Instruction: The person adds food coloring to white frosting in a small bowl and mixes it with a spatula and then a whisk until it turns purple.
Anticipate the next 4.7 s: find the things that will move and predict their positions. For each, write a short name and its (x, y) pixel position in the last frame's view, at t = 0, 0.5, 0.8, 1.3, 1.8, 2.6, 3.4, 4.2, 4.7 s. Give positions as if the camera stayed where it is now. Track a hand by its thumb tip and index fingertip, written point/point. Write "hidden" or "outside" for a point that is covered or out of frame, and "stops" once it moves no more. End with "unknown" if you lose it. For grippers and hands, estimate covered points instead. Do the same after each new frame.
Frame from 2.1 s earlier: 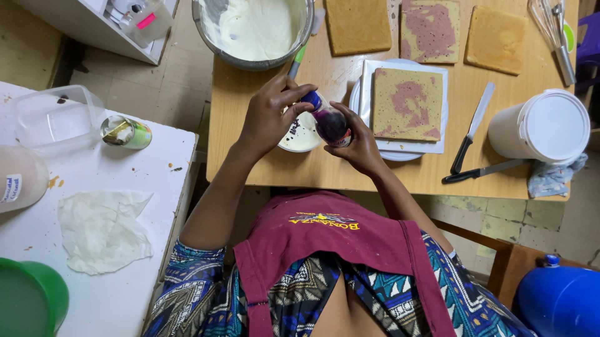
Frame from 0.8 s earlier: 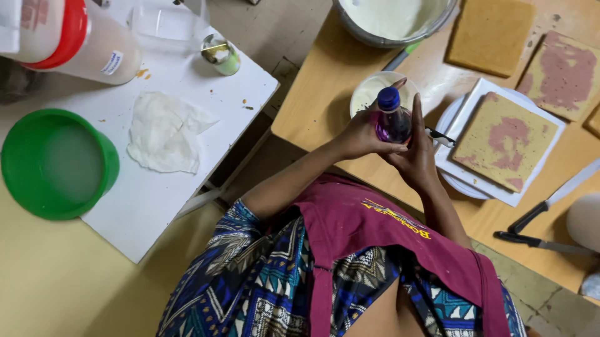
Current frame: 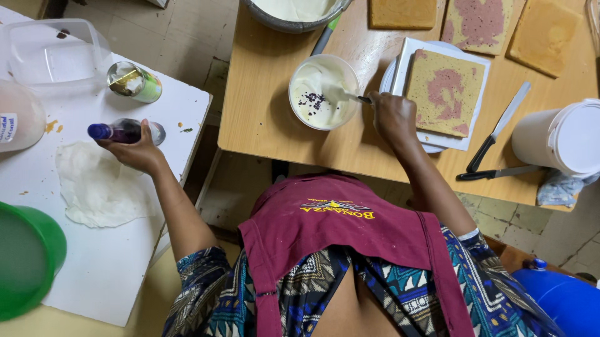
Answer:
white spatula with black-and-white handle: (354, 96) (340, 113) (348, 89) (347, 90) (349, 94) (350, 91) (330, 111) (338, 113) (341, 110)
left hand: (145, 122)/(91, 134) (282, 108)/(274, 99) (296, 107)/(285, 88) (296, 108)/(283, 88) (297, 108)/(276, 88) (296, 107)/(278, 89) (298, 108)/(282, 85) (300, 106)/(284, 80) (300, 106)/(284, 80)
right hand: (375, 108)/(375, 106) (354, 115)/(360, 123) (357, 97)/(351, 94) (360, 99)/(359, 104) (364, 100)/(363, 106) (369, 96)/(368, 100) (345, 117)/(345, 125) (360, 112)/(359, 119) (362, 109)/(361, 115)

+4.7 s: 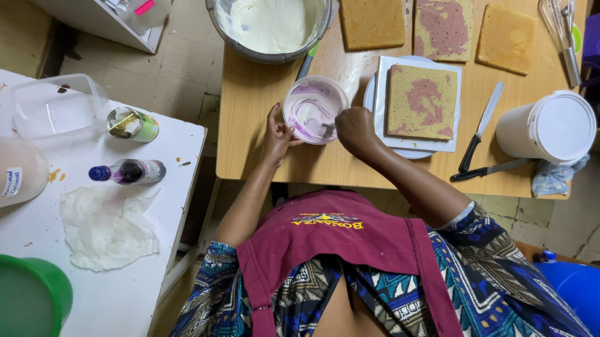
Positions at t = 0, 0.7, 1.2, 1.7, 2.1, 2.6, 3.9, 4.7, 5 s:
white spatula with black-and-white handle: (331, 125) (331, 134) (331, 130) (333, 123) (330, 110) (326, 93) (322, 119) (325, 116) (323, 127)
right hand: (351, 123)/(351, 128) (342, 133)/(346, 134) (352, 127)/(353, 133) (352, 122)/(354, 124) (324, 74)/(317, 86) (350, 86)/(353, 92) (343, 122)/(344, 128) (346, 116)/(346, 122) (344, 125)/(343, 132)

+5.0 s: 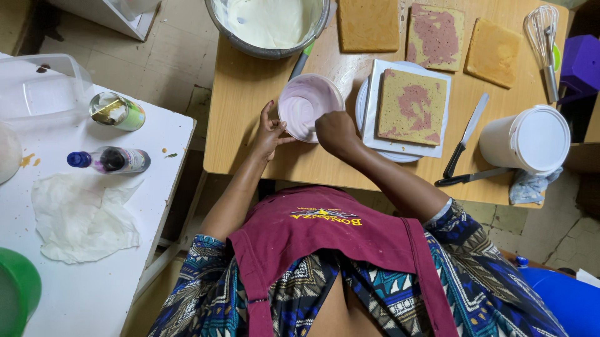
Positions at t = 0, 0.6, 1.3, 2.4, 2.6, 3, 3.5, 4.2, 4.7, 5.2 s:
white spatula with black-and-white handle: (313, 126) (324, 97) (321, 131) (328, 101) (308, 122) (305, 130) (330, 94) (330, 98) (325, 101) (318, 123)
right hand: (333, 125)/(333, 132) (339, 106)/(337, 111) (332, 135)/(334, 134) (340, 114)/(338, 119) (324, 130)/(322, 136) (324, 134)/(322, 141) (348, 103)/(350, 109) (348, 102)/(348, 109) (335, 109)/(331, 117) (335, 121)/(335, 127)

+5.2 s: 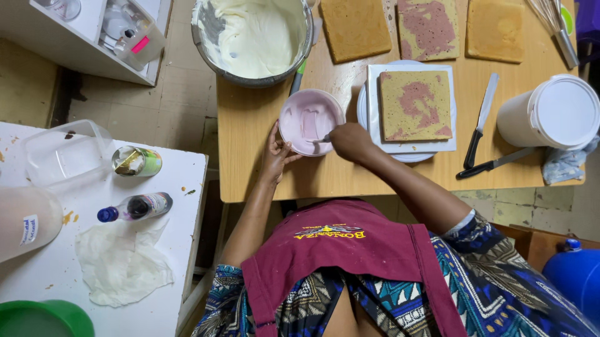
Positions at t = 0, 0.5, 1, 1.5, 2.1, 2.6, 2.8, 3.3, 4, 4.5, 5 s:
white spatula with black-and-white handle: (322, 140) (304, 127) (327, 139) (317, 140) (318, 123) (328, 108) (319, 137) (331, 126) (334, 122) (337, 119) (330, 118)
right hand: (339, 136)/(340, 141) (322, 120)/(322, 123) (333, 143)/(336, 147) (329, 145)/(333, 148) (332, 126)/(329, 129) (343, 115)/(343, 118) (332, 131)/(333, 135) (348, 130)/(349, 134) (353, 130)/(351, 132) (350, 125)/(349, 129) (340, 123)/(336, 124)

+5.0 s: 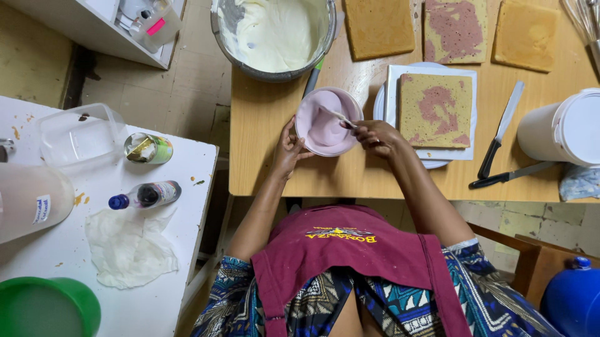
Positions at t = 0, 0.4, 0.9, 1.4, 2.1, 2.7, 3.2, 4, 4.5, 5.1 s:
small plastic bowl of frosting: (329, 122) (329, 120) (329, 115) (329, 115) (329, 114) (330, 116) (324, 122) (320, 133) (325, 121) (332, 122)
white spatula with black-and-white handle: (344, 120) (334, 138) (370, 137) (358, 145) (361, 135) (470, 137) (516, 119) (497, 112) stops
metal whisk: (589, 33) (589, 33) (589, 33) (589, 33) (589, 33) (589, 33) (589, 33) outside outside (393, 86)
left hand: (305, 138)/(291, 116) (305, 137)/(292, 115) (302, 129)/(290, 108) (302, 129)/(291, 108) (302, 129)/(291, 105) (305, 134)/(300, 109) (296, 130)/(293, 127) (317, 151)/(302, 144) (317, 143)/(293, 128) (311, 145)/(293, 126)
right hand: (354, 126)/(350, 127) (350, 138)/(342, 133) (401, 144)/(386, 140) (378, 153)/(374, 152) (392, 155)/(379, 141) (460, 173)/(468, 158) (512, 149)/(524, 132) (587, 80)/(588, 81) outside (406, 91)/(408, 96)

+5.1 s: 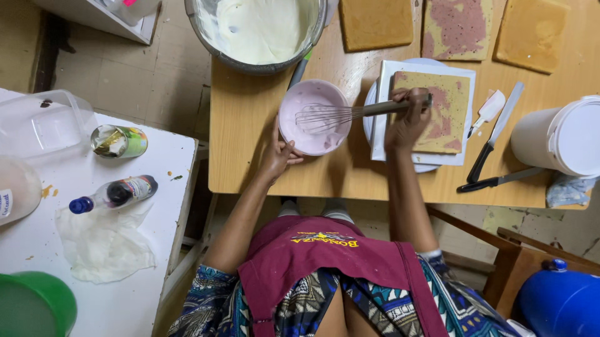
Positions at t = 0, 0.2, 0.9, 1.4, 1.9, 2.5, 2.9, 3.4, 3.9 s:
small plastic bowl of frosting: (315, 117) (313, 117) (317, 112) (319, 129) (317, 111) (320, 115) (326, 117) (328, 134) (327, 119)
metal whisk: (359, 111) (372, 99) (349, 87) (361, 99) (365, 88) (349, 104) (357, 99) (369, 109) (367, 99)
left hand: (291, 142)/(272, 119) (289, 139)/(267, 117) (290, 137)/(280, 113) (285, 135)/(278, 109) (297, 142)/(280, 118) (293, 130)/(280, 105) (297, 133)/(287, 108) (297, 130)/(294, 108) (296, 129)/(293, 105)
right hand: (392, 93)/(394, 98) (384, 62)/(390, 78) (392, 51)/(396, 71) (350, 61)/(358, 78) (371, 49)/(383, 69) (371, 65)/(372, 76) (385, 50)/(377, 69) (368, 66)/(375, 76) (402, 58)/(401, 73)

